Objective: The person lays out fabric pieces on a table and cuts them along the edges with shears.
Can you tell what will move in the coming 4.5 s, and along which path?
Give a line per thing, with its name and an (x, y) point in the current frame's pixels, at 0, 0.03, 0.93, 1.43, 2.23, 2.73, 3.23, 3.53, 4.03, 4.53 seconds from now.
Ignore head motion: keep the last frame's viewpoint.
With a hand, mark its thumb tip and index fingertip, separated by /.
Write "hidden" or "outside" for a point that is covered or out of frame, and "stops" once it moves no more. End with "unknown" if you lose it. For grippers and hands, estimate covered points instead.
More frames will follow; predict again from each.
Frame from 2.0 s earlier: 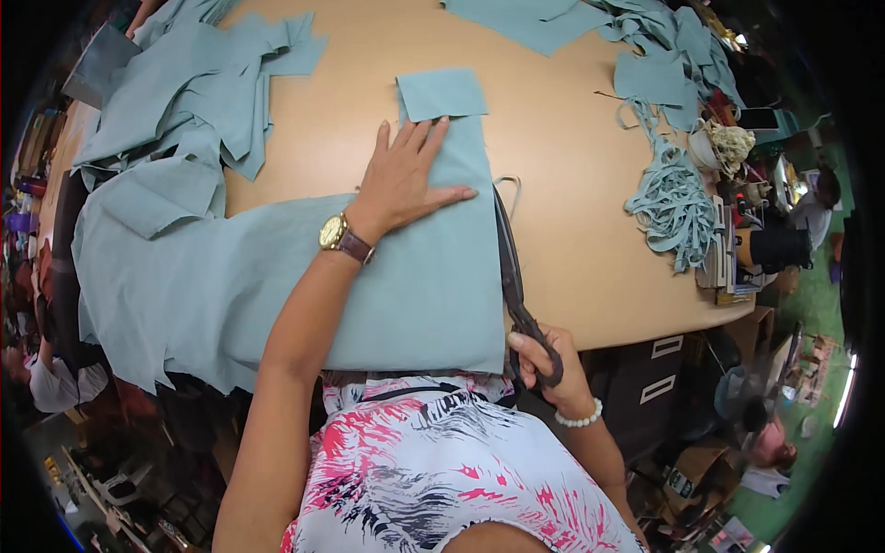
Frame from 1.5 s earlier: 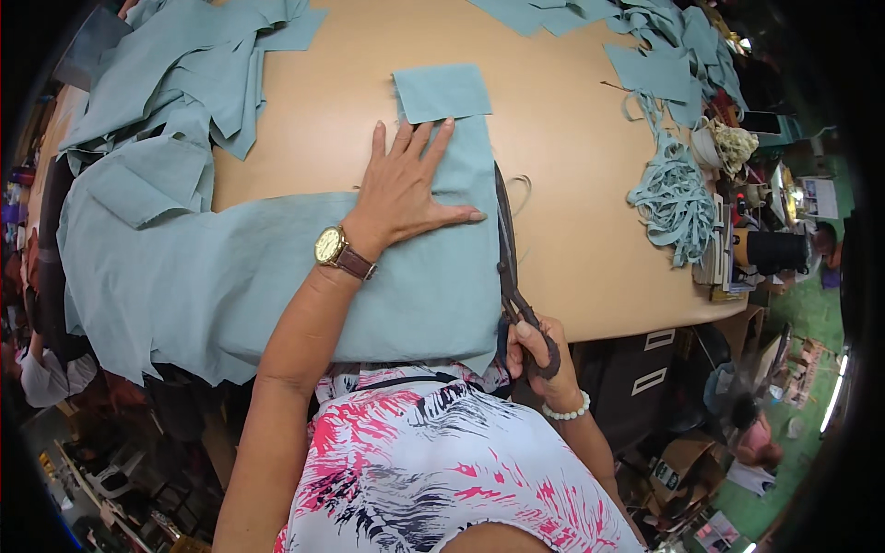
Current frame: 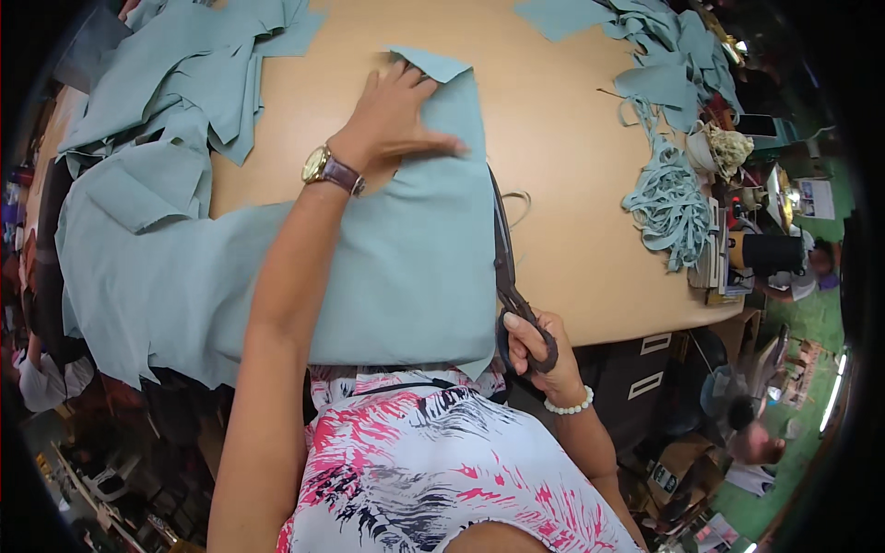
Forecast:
large dark tailor's shears: (506, 286) (507, 284) (503, 237) (500, 240) (502, 232) (498, 202) (491, 200) (495, 200) (493, 203) (506, 309)
large teal fabric piece with two long tabs: (394, 270) (394, 267) (396, 267) (396, 268) (395, 273) (395, 273) (394, 272) (395, 272) (397, 273) (420, 323)
left hand: (455, 137)/(436, 80) (457, 147)/(439, 80) (458, 160)/(434, 72) stops
right hand: (506, 316)/(509, 336) (508, 316)/(510, 335) (518, 263)/(506, 294) (509, 267)/(507, 295) (518, 256)/(505, 289) (519, 218)/(502, 255) (515, 216)/(498, 252) (512, 218)/(505, 253) (496, 225)/(502, 254) (501, 347)/(501, 357)

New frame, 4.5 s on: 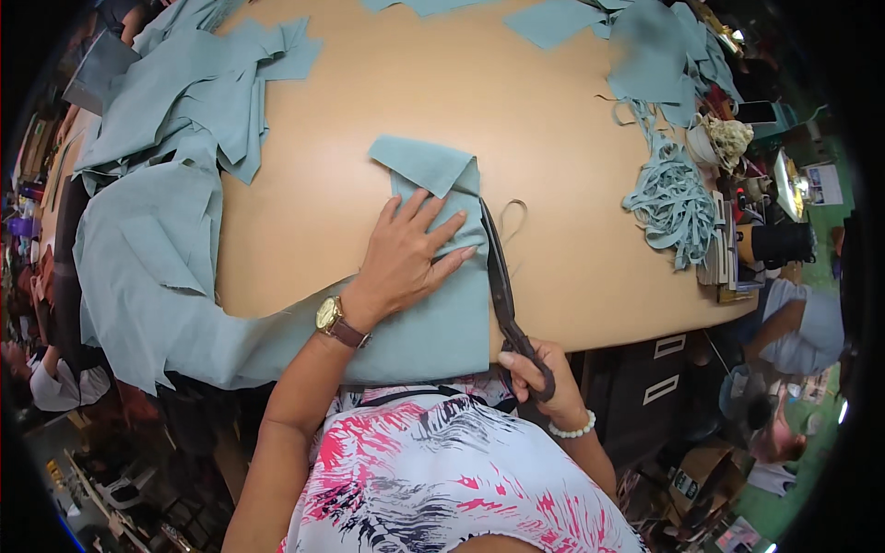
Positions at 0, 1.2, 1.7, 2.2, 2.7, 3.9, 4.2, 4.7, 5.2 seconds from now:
large dark tailor's shears: (506, 315) (505, 309) (498, 308) (500, 301) (499, 301) (495, 305) (495, 299) (493, 300) (487, 305)
large teal fabric piece with two long tabs: (422, 332) (418, 315) (419, 307) (418, 311) hidden (419, 311) (421, 318) (419, 321) (412, 328)
left hand: (455, 245)/(461, 208) (414, 208)/(413, 155) (439, 204)/(418, 135) (434, 222)/(396, 126) unknown
right hand: (502, 353)/(503, 364) (507, 352)/(508, 364) (520, 387)/(499, 372) (521, 384)/(498, 360) (511, 382)/(499, 360) (490, 383)/(494, 365) (496, 380)/(493, 357) (490, 377)/(486, 357) (470, 377)/(480, 364)

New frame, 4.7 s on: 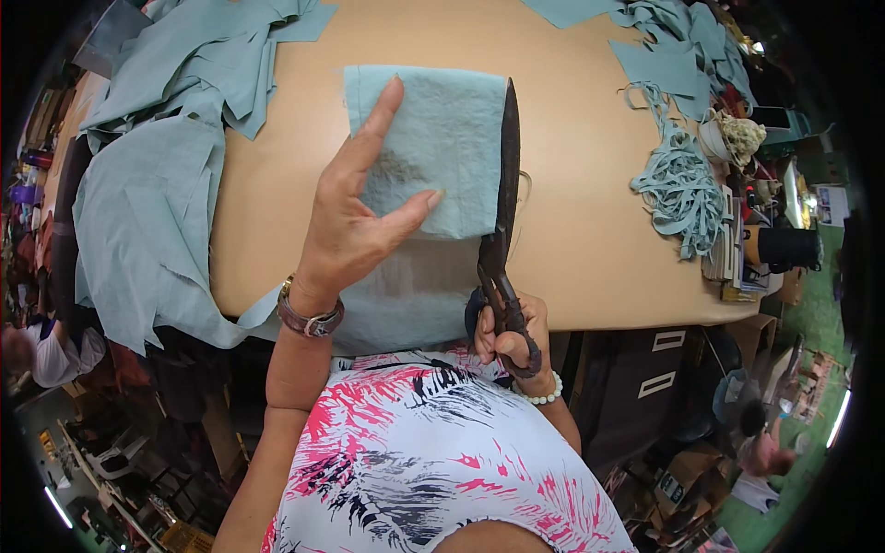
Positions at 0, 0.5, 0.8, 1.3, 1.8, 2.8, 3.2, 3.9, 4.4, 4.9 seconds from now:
large dark tailor's shears: (494, 265) (488, 278) (474, 294) (486, 276) (475, 289) (460, 278) (451, 277) (584, 120) (618, 141) (623, 114)
large teal fabric piece with two long tabs: (415, 276) (407, 283) (395, 298) (405, 290) (402, 298) (388, 290) (391, 294) (358, 281) stops
long thread-like fabric trimming: (528, 180) (528, 180) (528, 180) (528, 180) (528, 180) (528, 180) (528, 180) (528, 180) (528, 180) (485, 202)
short frayed teal fabric sliver: hidden hidden hidden hidden hidden hidden hidden (514, 98) (518, 92) (456, 125)
left hand: (421, 195)/(392, 88) (412, 176)/(377, 92) (407, 176)/(383, 97) (413, 198)/(379, 104) (400, 205)/(366, 112) (399, 214)/(362, 119) (395, 225)/(358, 131) (292, 196)/(301, 136) (284, 190)/(298, 138) (279, 186)/(298, 137)
right hand: (486, 344)/(483, 325) (465, 344)/(476, 333) (464, 353)/(476, 345) (483, 358)/(473, 324) (471, 364)/(466, 328) (456, 348)/(456, 312) (446, 333)/(456, 301) (564, 172)/(592, 182) (595, 192)/(616, 197) (467, 169)/(484, 133)

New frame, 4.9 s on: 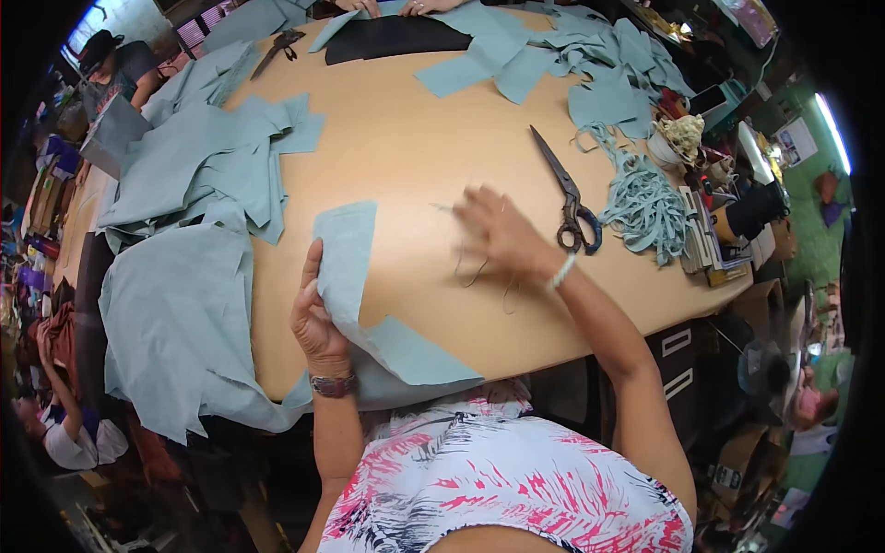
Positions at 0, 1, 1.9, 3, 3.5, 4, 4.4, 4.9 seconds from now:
large dark tailor's shears: (570, 194) (570, 194) (570, 194) (572, 274) (552, 369) (534, 348) stops
large teal fabric piece with two long tabs: (387, 353) (403, 348) (284, 342) (255, 306) (273, 288) (274, 286) (274, 286) hidden
left hand: (313, 281)/(318, 238) (370, 294)/(358, 243) (116, 251)/(116, 243) (452, 287)/(470, 258) (483, 294)/(497, 272) stops
right hand: (463, 246)/(470, 211) (515, 194)/(513, 179) (476, 227)/(473, 221) (579, 314)/(585, 311) (553, 426)/(564, 427) (533, 394)/(541, 405) (527, 401)/(538, 406) (524, 405)/(539, 412)

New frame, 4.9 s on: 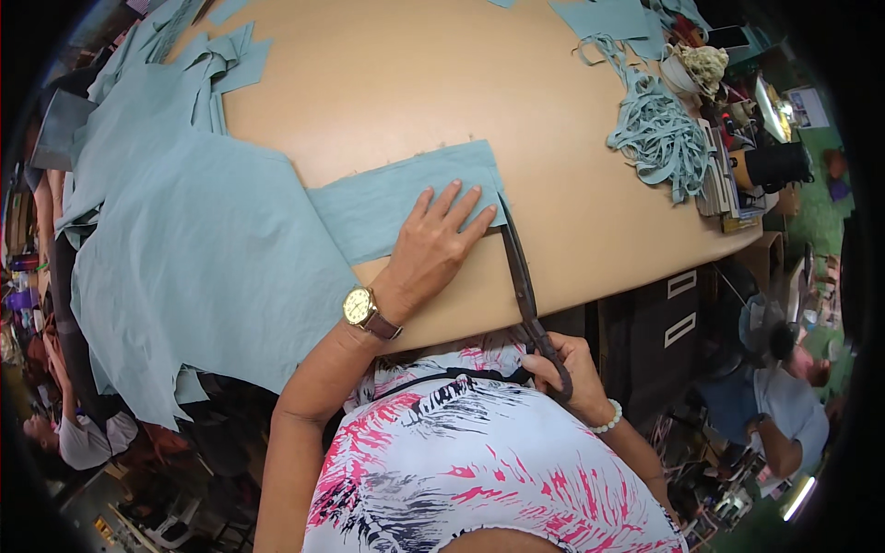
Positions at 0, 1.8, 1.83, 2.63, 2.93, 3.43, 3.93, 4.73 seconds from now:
large dark tailor's shears: (528, 307) (521, 271) (521, 272) (581, 190) (630, 195) (588, 115) (595, 144) (595, 144)
large teal fabric piece with two long tabs: hidden (210, 250) (210, 250) (202, 249) (204, 249) (170, 291) (177, 280) (200, 211)
right hand: (519, 360)/(536, 367) (512, 322)/(526, 335) (513, 320)/(527, 334) (569, 238)/(593, 254) (615, 227)/(633, 248) (550, 176)/(565, 160) (256, 204)/(272, 188) (409, 299)/(389, 269)

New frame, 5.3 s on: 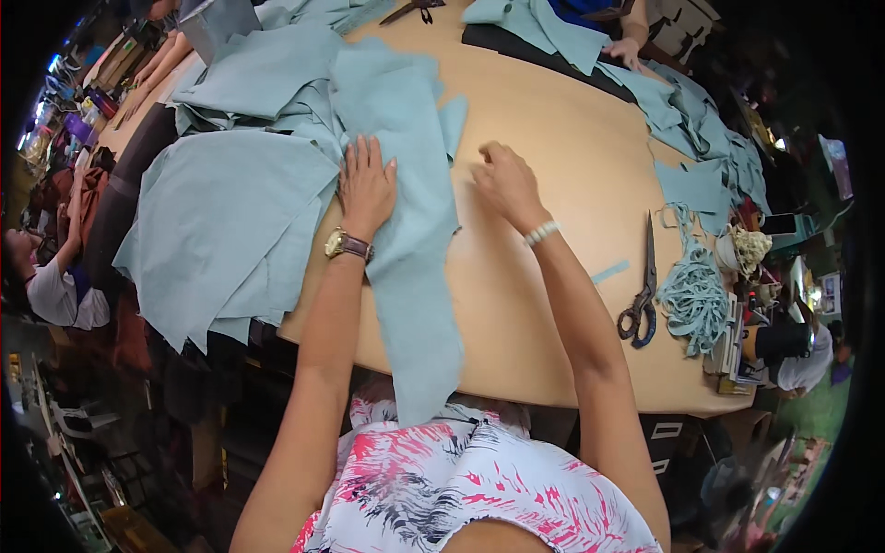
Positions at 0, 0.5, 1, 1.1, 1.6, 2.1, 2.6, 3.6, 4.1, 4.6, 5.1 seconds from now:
large dark tailor's shears: (649, 286) (649, 286) (649, 286) (649, 286) (648, 288) (604, 370) (557, 422) (552, 398) (553, 404) (547, 387) (546, 384)
large teal fabric piece with two long tabs: (408, 173) (423, 149) (420, 147) (416, 139) (439, 135) (449, 172) (456, 207) (453, 220) (451, 226) (449, 229) hidden
small teal fabric strip: (610, 271) (610, 271) (578, 305) (599, 299) hidden hidden hidden hidden hidden hidden hidden
left hand: (395, 163)/(373, 137) (399, 154)/(365, 136) (493, 172)/(481, 132) (503, 170)/(489, 131) (501, 207)/(502, 165) (486, 364)/(502, 344) (502, 366)/(520, 350) (503, 372)/(521, 354) stops
right hand: (474, 168)/(479, 158) (612, 120)/(622, 118) (592, 311)/(594, 293) (620, 305)/(618, 290) (641, 317)/(653, 305) (592, 417)/(601, 410) (558, 482)/(570, 479) (551, 462)/(572, 458) (552, 460)/(574, 460) (555, 449)/(571, 446) (554, 443)/(567, 442)

